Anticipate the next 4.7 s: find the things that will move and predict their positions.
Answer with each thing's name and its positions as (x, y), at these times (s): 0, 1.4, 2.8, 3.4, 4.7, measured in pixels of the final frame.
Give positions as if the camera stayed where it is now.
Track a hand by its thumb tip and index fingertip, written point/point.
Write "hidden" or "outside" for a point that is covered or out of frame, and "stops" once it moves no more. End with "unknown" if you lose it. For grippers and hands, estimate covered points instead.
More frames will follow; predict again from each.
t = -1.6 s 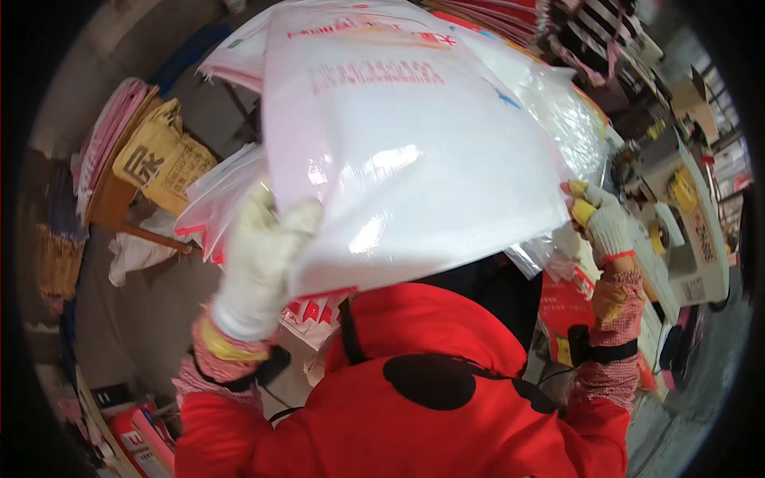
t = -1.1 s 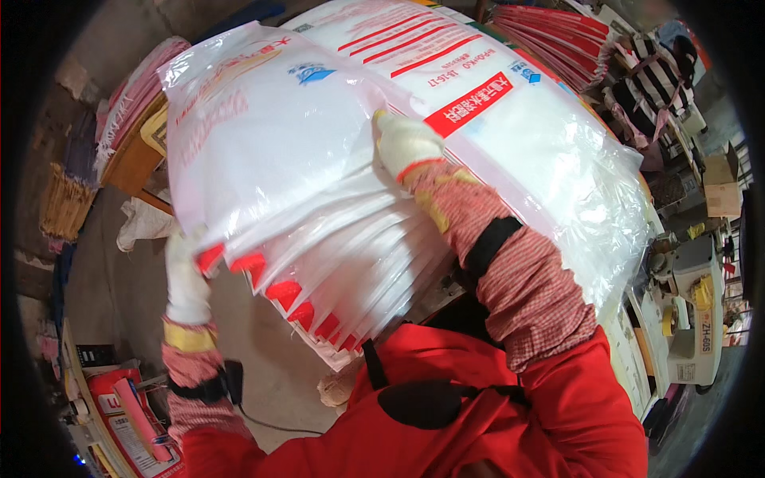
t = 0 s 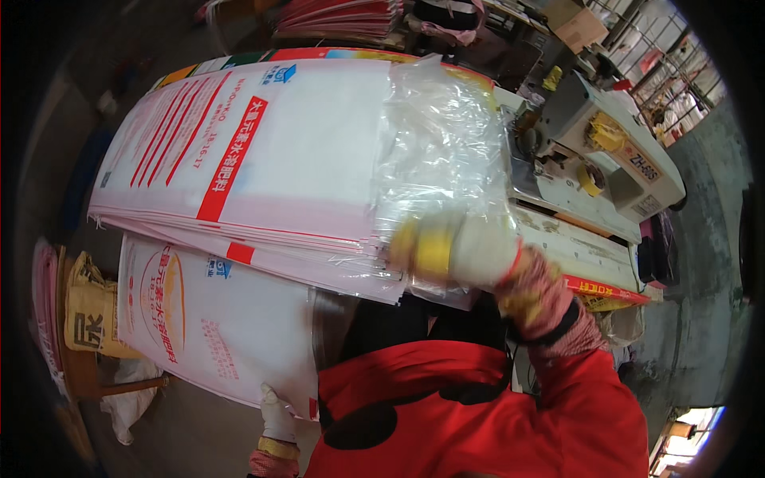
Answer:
white printed fertilizer bag with clear liner: (287, 149) (274, 143) (258, 205) (273, 132) (331, 166)
left hand: (263, 384)/(283, 382) (392, 122)/(379, 125) (393, 110)/(398, 111) outside (496, 4)/outside
right hand: (422, 251)/(411, 243) (382, 103)/(380, 114) (287, 136)/(282, 124) (284, 296)/(265, 275) (473, 224)/(463, 214)

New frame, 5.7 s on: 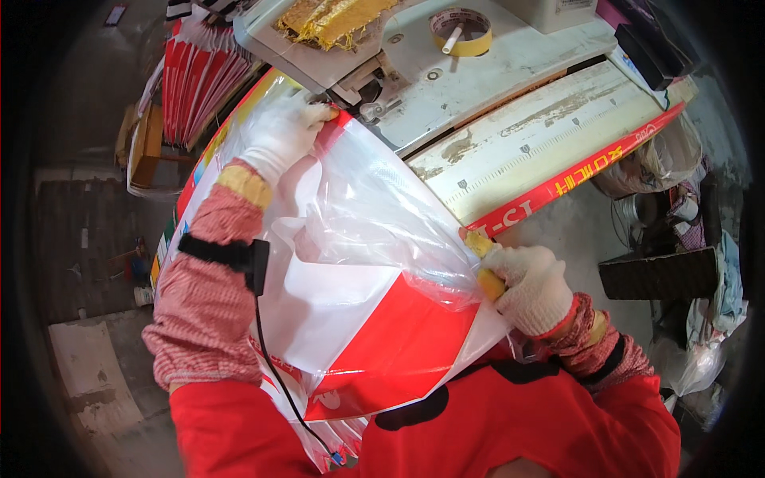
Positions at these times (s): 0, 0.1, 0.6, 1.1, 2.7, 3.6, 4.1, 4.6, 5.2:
white printed fertilizer bag with clear liner: (365, 275) (361, 275) (308, 221) (313, 242) (251, 155) (242, 145) (250, 120) (260, 209) (243, 116)
left hand: (315, 119)/(323, 112) (310, 131)/(321, 124) (273, 52)/(275, 49) (380, 114)/(381, 91) (277, 340)/(285, 301) (372, 335)/(367, 305) (318, 345)/(291, 311) (379, 386)/(369, 374) (320, 255)/(318, 236)
right hand: (491, 279)/(476, 252) (489, 285)/(477, 263) (379, 182)/(369, 159) (388, 142)/(392, 125) (346, 181)/(349, 173) (336, 165)/(313, 165) (366, 138)/(353, 158) (360, 133)/(346, 151) (364, 166)/(372, 157)

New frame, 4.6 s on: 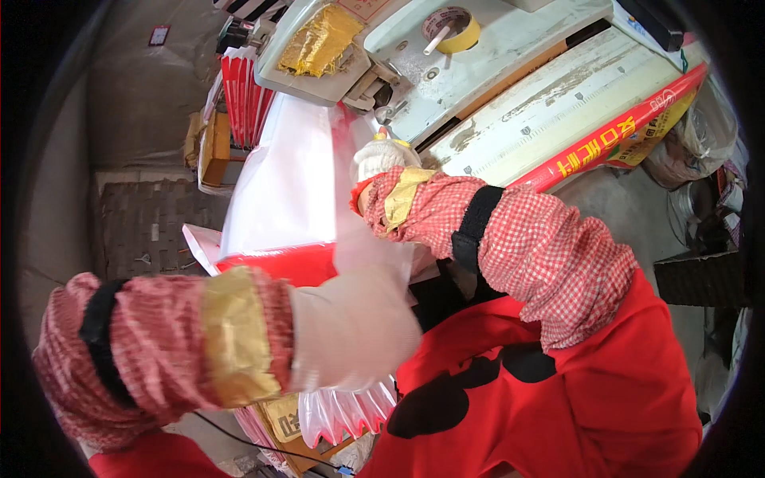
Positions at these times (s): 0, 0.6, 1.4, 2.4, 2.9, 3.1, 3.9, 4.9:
white printed fertilizer bag with clear liner: (293, 197) (290, 124) (262, 173) (301, 217) (298, 285) (308, 287) (295, 382) (352, 371)
left hand: (371, 342)/(364, 330) (316, 225)/(315, 211) (326, 164)/(327, 158) (264, 286)/(266, 279) (316, 378)/(291, 367) (318, 379)/(318, 368) (315, 438)/(324, 432) (406, 392)/(421, 395)
right hand: (385, 132)/(371, 148) (391, 160)/(399, 152) (365, 170)/(350, 123) (350, 295)/(334, 290) (290, 215)/(282, 193) (349, 213)/(338, 190) (298, 335)/(295, 330) (300, 233)/(314, 235)

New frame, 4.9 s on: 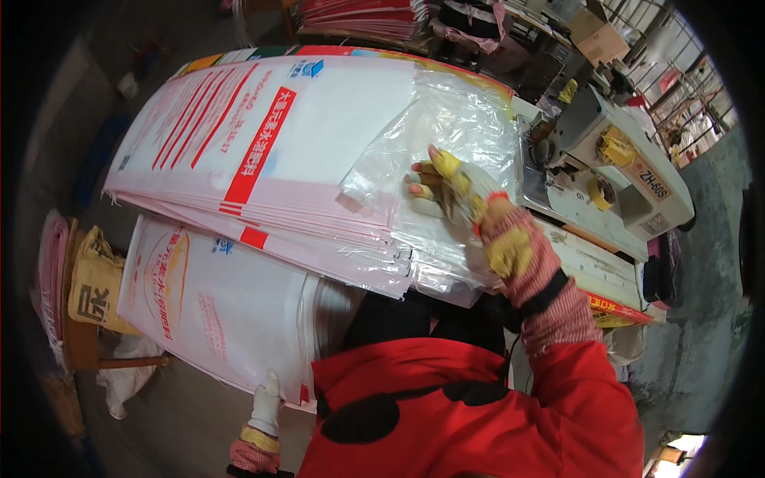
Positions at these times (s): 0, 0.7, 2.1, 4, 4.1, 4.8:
white printed fertilizer bag with clear liner: (287, 143) (296, 134) (290, 194) (364, 161) (360, 161) (419, 253)
left hand: (272, 372)/(278, 382) (383, 142)/(381, 137) (415, 57)/(425, 39) (506, 16)/(489, 6) (506, 12)/(488, 3) (510, 139)/(512, 137)
right hand: (428, 152)/(416, 164) (394, 114)/(390, 129) (359, 109)/(384, 89) (466, 211)/(452, 203) (462, 213)/(450, 207) (526, 304)/(522, 300)

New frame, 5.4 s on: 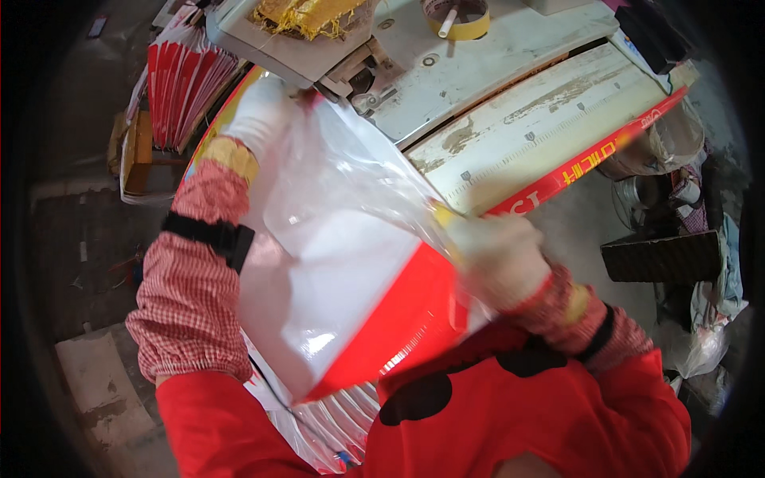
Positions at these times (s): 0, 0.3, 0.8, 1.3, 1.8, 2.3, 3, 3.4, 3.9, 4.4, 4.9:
white printed fertilizer bag with clear liner: (347, 257) (286, 208) (286, 254) (270, 222) (242, 201) (241, 194) (238, 217) (248, 235) (257, 208) (251, 246) (252, 251)
left hand: (300, 97)/(299, 87) (232, 55)/(227, 54) (434, 298)/(420, 247) (398, 389)/(394, 374) (284, 399)/(279, 373) (387, 359)/(386, 340) (429, 344)/(434, 322) (343, 195)/(348, 172) (448, 333)/(424, 312) (323, 278)/(318, 267) (381, 222)/(375, 199)
right hand: (452, 236)/(446, 213) (348, 134)/(353, 133) (359, 140)/(355, 133) (381, 186)/(379, 177) (354, 136)/(364, 140) (350, 125)/(349, 145) (328, 161)/(341, 145) (330, 176)/(336, 159) (378, 212)/(383, 186) (425, 286)/(407, 279) (407, 282)/(413, 280)

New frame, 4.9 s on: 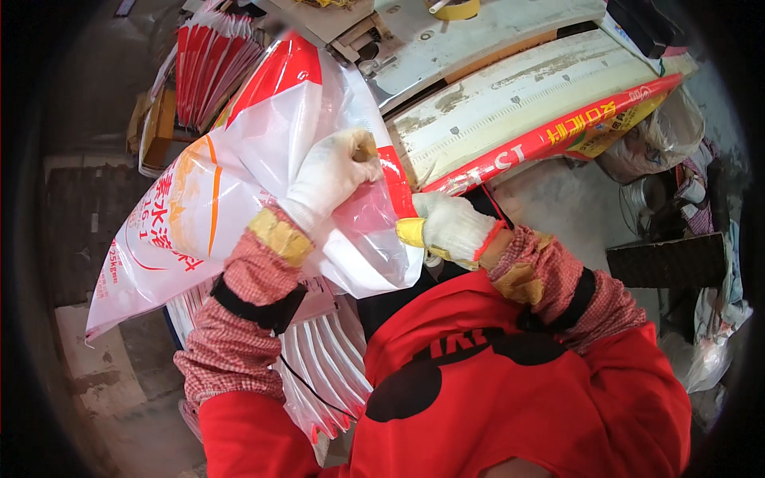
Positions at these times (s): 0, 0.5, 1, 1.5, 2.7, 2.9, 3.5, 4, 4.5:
white printed fertilizer bag with clear liner: (257, 185) (258, 194) (262, 179) (236, 141) (207, 156) (214, 157) (246, 246) (284, 253) (269, 264)
left hand: (377, 172)/(374, 153) (403, 179)/(399, 174) (392, 241)/(389, 238) (365, 149)/(355, 141) (206, 248)/(193, 227) (185, 261)/(188, 256) (212, 312)/(210, 299) (196, 304)/(194, 297) (359, 357)/(338, 339)
right hand: (397, 228)/(405, 232) (412, 173)/(401, 177) (401, 165)/(401, 180) (374, 122)/(377, 135) (348, 68)/(338, 57) (346, 123)/(340, 113) (185, 150)/(176, 138) (357, 90)/(366, 67) (348, 190)/(321, 183)

